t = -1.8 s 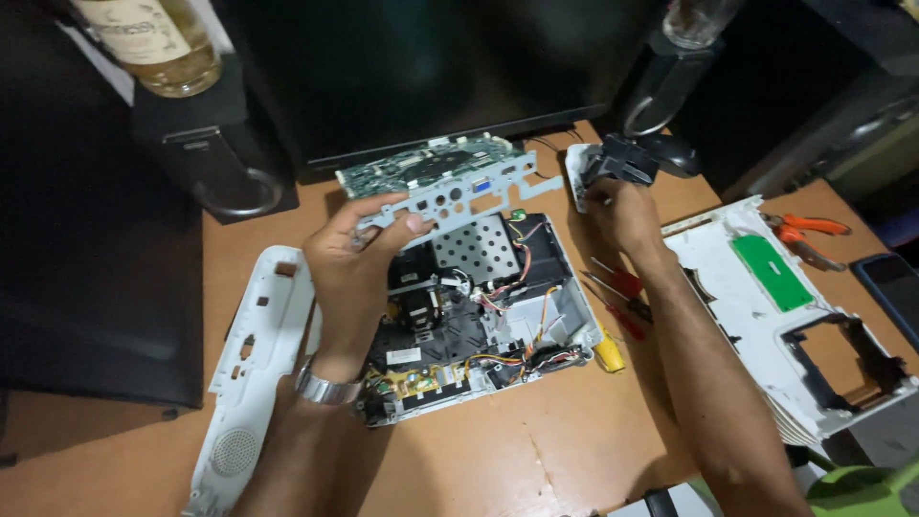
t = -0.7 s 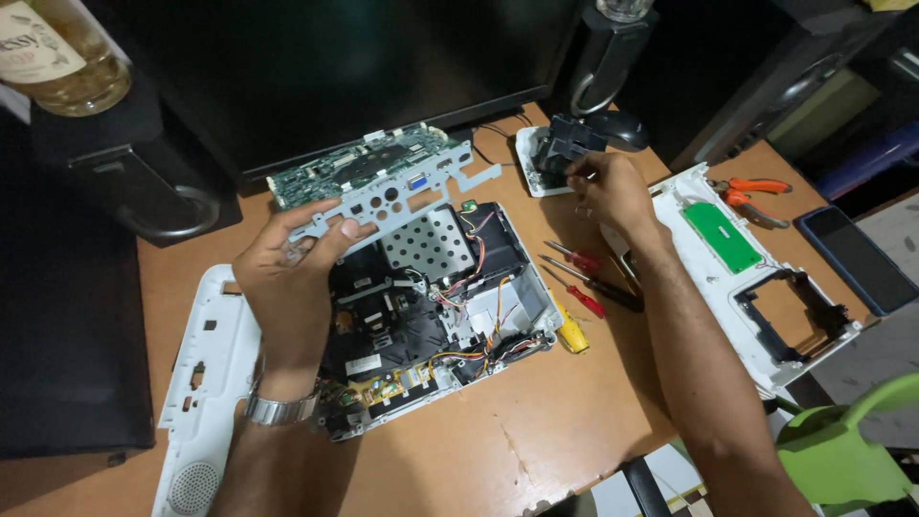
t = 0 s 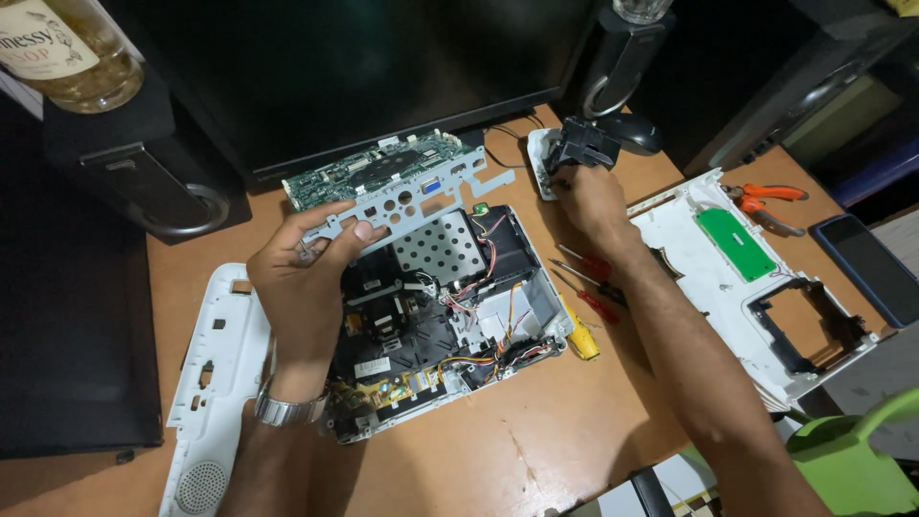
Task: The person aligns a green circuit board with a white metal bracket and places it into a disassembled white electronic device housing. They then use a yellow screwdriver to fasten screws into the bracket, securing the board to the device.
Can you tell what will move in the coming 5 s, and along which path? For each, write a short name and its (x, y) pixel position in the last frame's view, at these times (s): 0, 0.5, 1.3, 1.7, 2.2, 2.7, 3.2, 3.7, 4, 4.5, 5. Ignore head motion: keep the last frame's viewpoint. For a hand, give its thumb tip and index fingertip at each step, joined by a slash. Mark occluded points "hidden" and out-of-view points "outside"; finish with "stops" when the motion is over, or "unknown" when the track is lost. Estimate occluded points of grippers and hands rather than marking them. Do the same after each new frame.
green circuit board with metal bracket: (389, 182) (390, 182) (394, 183) (400, 185) (413, 191) stops
yellow-handled screwdriver: (577, 332) (577, 332) (577, 332) (577, 332) (577, 332) (577, 332) (575, 314) (567, 259) (567, 268) (566, 271) (562, 278)
left hand: (362, 227)/(347, 203) (364, 227)/(348, 204) (371, 224)/(348, 198) (376, 221)/(356, 206) (388, 228)/(366, 208) (385, 236)/(357, 206) (389, 239)/(368, 210) (393, 238)/(372, 207) stops
right hand: (556, 187)/(551, 180) (558, 188)/(553, 182) (560, 188)/(561, 179) (613, 232)/(618, 229) (568, 268)/(576, 269) (543, 241)/(535, 229) (532, 240)/(538, 231) (576, 178)/(585, 174) (582, 164)/(597, 163) (604, 145)/(618, 145) (598, 159)/(608, 153)

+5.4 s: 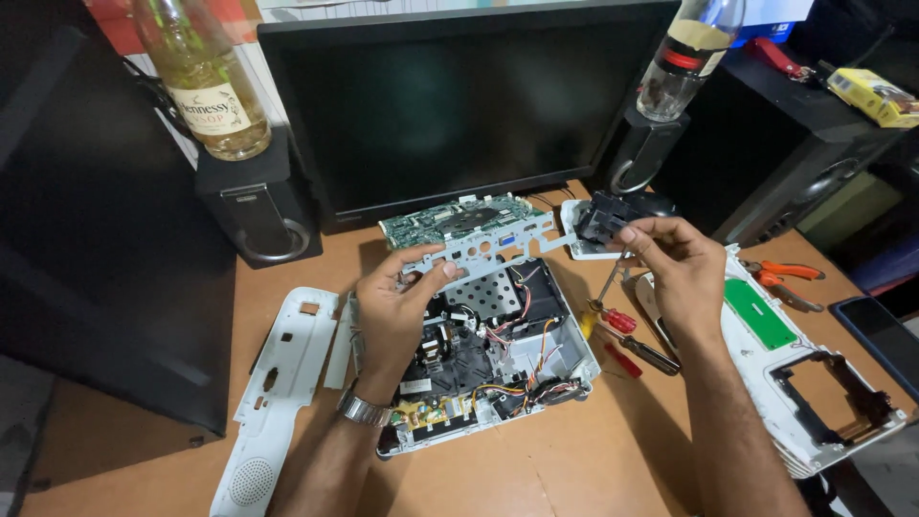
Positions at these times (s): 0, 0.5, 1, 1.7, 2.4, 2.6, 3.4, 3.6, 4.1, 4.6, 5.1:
yellow-handled screwdriver: (592, 314) (593, 316) (591, 308) (603, 320) (619, 350) (611, 351) (602, 357) (600, 357) (606, 349) (610, 381) (616, 386)
right hand: (623, 231)/(630, 223) (622, 246)/(627, 232) (591, 275)/(597, 263) (624, 282)/(625, 273) (627, 279)/(626, 229) (609, 285)/(602, 241) (560, 254)/(562, 259) (559, 258)/(561, 262) (558, 266)/(560, 269) (567, 289)/(561, 282) (582, 261)/(578, 253)

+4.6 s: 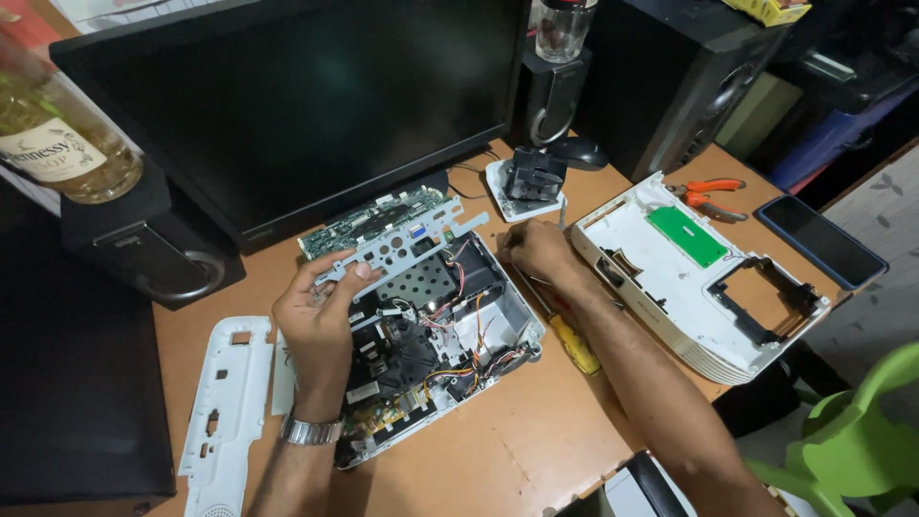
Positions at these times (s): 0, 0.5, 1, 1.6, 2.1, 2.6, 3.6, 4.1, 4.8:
green circuit board with metal bracket: (382, 231) (392, 233) (409, 238) (434, 224) (451, 212) (470, 204) (467, 209) (458, 210) (436, 198)
left hand: (368, 267)/(356, 250) (377, 271)/(363, 254) (396, 281)/(381, 261) (415, 294)/(410, 273) (426, 300)/(418, 273) (375, 293)/(365, 260) (392, 304)/(409, 331) (392, 299)/(401, 311) (378, 285)/(383, 293)
right hand: (508, 253)/(502, 246) (511, 223)/(507, 216) (484, 242)/(481, 213) (513, 257)/(516, 230) (532, 260)/(544, 240) (554, 260)/(570, 242) (556, 264)/(573, 245) (540, 260)/(552, 238) (542, 216)/(529, 211)

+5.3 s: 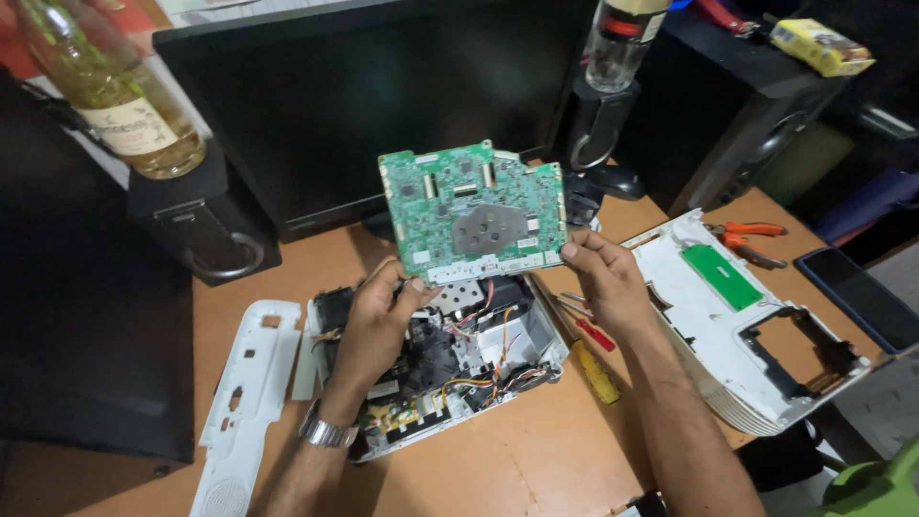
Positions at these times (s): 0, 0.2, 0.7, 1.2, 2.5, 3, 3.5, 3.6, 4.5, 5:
green circuit board with metal bracket: (475, 217) (481, 217) (471, 213) (439, 196) (391, 203) (396, 202) (397, 203) (396, 202) (383, 197) (380, 198)
left hand: (418, 277)/(415, 295) (423, 274)/(426, 289) (418, 279)/(419, 286) (409, 273)/(407, 287) (368, 272)/(371, 275) (371, 272)/(377, 278) (372, 270)/(379, 274) (371, 271)/(379, 273) (366, 268)/(369, 269) (368, 267)/(370, 268)
right hand: (568, 246)/(560, 244) (563, 243)/(556, 242) (551, 236)/(544, 232) (534, 203)/(526, 206) (535, 217)/(540, 214) (537, 212)/(539, 211) (538, 218)/(536, 213) (538, 216)/(536, 213) (572, 267)/(556, 242) (565, 257)/(541, 235)

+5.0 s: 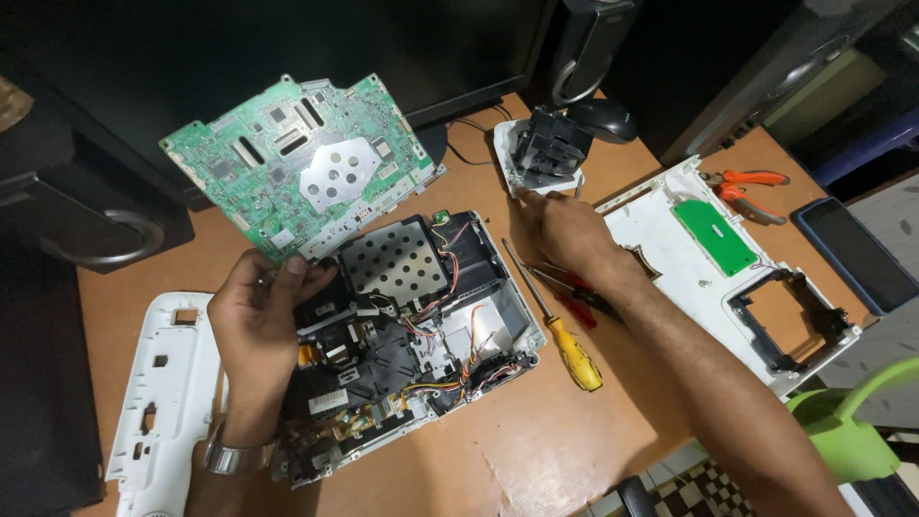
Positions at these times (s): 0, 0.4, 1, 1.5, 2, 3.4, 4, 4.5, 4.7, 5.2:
green circuit board with metal bracket: (303, 167) (308, 168) (314, 168) (314, 169) (326, 172) (318, 169) (322, 172) (333, 173) stops
left hand: (295, 261)/(299, 261) (295, 262)/(300, 262) (293, 262)/(299, 265) (296, 261)/(305, 267) (305, 264)/(309, 273) (298, 264)/(311, 266) (300, 262)/(312, 265) (304, 265)/(313, 262) (306, 265)/(317, 263) (307, 269)/(322, 277)
right hand: (543, 224)/(515, 195) (546, 224)/(532, 209) (518, 192)/(512, 189) (525, 180)/(521, 175) (536, 174)/(532, 174) (529, 186)/(518, 177) (517, 186)/(507, 182) (513, 184)/(512, 183) (515, 182)/(518, 183) (521, 183)/(528, 182)

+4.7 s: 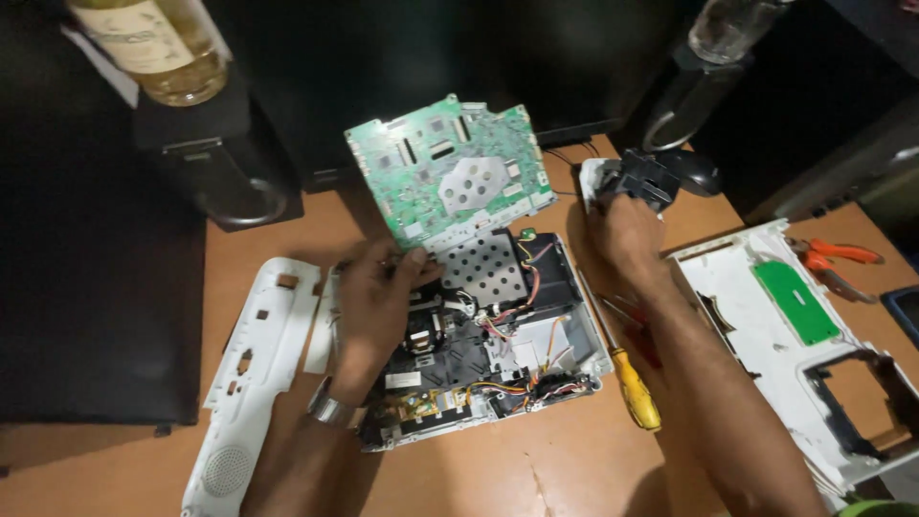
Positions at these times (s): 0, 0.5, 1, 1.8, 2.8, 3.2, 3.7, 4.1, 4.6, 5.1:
green circuit board with metal bracket: (452, 174) (458, 177) (464, 182) (464, 182) (465, 182) (468, 185) (468, 185) (469, 181) (478, 182) (477, 183)
left hand: (417, 250)/(422, 252) (419, 253)/(426, 264) (421, 255)/(430, 271) (424, 255)/(425, 274) (423, 253)/(431, 272) (427, 255)/(435, 270) (431, 258)/(437, 270) (432, 258)/(438, 265) (438, 261)/(440, 273) (437, 265)/(439, 277)
right hand: (597, 215)/(598, 216) (603, 216)/(609, 217) (596, 210)/(600, 214) (598, 215)/(605, 218) (606, 215)/(613, 208) (614, 213)/(608, 216) (600, 245)/(595, 251) (589, 267)/(582, 263) (595, 274)/(585, 258) (574, 273)/(580, 263)

